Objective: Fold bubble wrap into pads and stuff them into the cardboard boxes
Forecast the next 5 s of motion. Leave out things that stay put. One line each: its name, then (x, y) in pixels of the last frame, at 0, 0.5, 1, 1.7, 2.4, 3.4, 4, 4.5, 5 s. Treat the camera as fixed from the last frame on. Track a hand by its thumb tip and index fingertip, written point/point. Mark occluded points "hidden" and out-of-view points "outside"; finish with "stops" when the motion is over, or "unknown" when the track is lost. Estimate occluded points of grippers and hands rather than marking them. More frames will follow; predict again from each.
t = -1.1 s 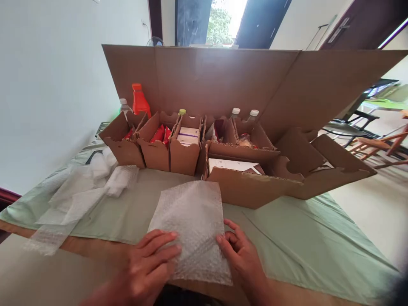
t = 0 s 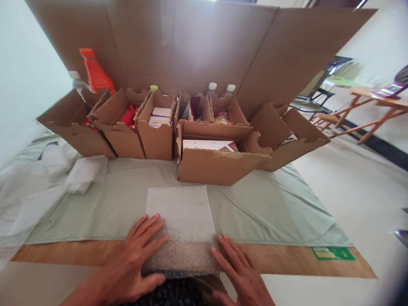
clear bubble wrap sheet: (180, 231) (179, 238) (179, 227) (166, 236) (165, 218) (165, 214) (165, 214) (169, 214) (172, 217)
left hand: (159, 269)/(171, 236) (144, 261)/(156, 252) (152, 221)/(150, 223) (148, 203)/(146, 195) (153, 266)/(166, 248) (150, 239)/(156, 231) (151, 240)/(157, 228) (155, 219)/(162, 216) (158, 222)/(176, 206)
right hand: (218, 277)/(210, 246) (224, 261)/(214, 255) (206, 216)/(203, 212) (196, 243)/(193, 222) (179, 248)/(172, 230) (173, 239)/(166, 230) (173, 239)/(162, 234) (174, 237)/(166, 226) (179, 229)/(168, 225)

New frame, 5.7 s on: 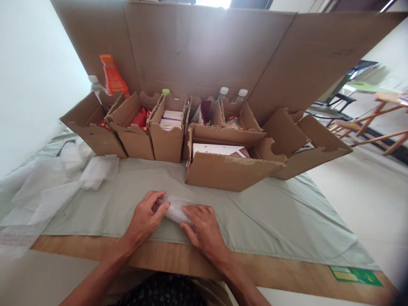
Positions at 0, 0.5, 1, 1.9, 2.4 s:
clear bubble wrap sheet: (176, 212) (185, 225) (221, 255) (269, 152) (258, 155)
left hand: (167, 204)/(168, 197) (190, 235)/(192, 216) (227, 277)/(222, 262) (216, 256)/(219, 239) (215, 257)/(219, 241)
right hand: (184, 222)/(180, 210) (192, 235)/(186, 224) (230, 272)/(219, 239) (276, 150)/(272, 146) (266, 153)/(260, 154)

